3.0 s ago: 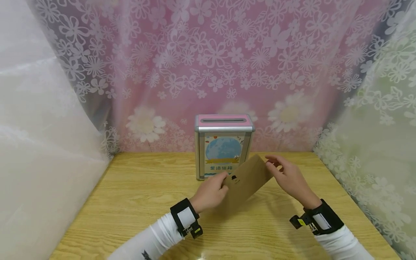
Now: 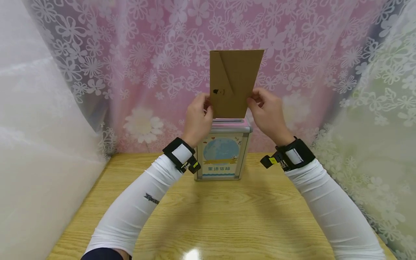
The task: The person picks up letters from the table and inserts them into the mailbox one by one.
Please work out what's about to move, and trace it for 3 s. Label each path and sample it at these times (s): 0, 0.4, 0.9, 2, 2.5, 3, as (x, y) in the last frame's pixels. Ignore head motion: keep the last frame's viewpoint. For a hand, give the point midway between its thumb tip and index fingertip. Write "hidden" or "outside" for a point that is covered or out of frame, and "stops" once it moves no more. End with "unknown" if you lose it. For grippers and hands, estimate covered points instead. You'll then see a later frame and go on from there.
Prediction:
brown paper envelope: (233, 86) (228, 93) (226, 100) (224, 109) (223, 113) (223, 118)
left hand: (215, 103) (212, 106) (210, 92) (211, 102) (211, 108) (213, 117)
right hand: (249, 98) (244, 101) (240, 110) (239, 96) (238, 105) (237, 115)

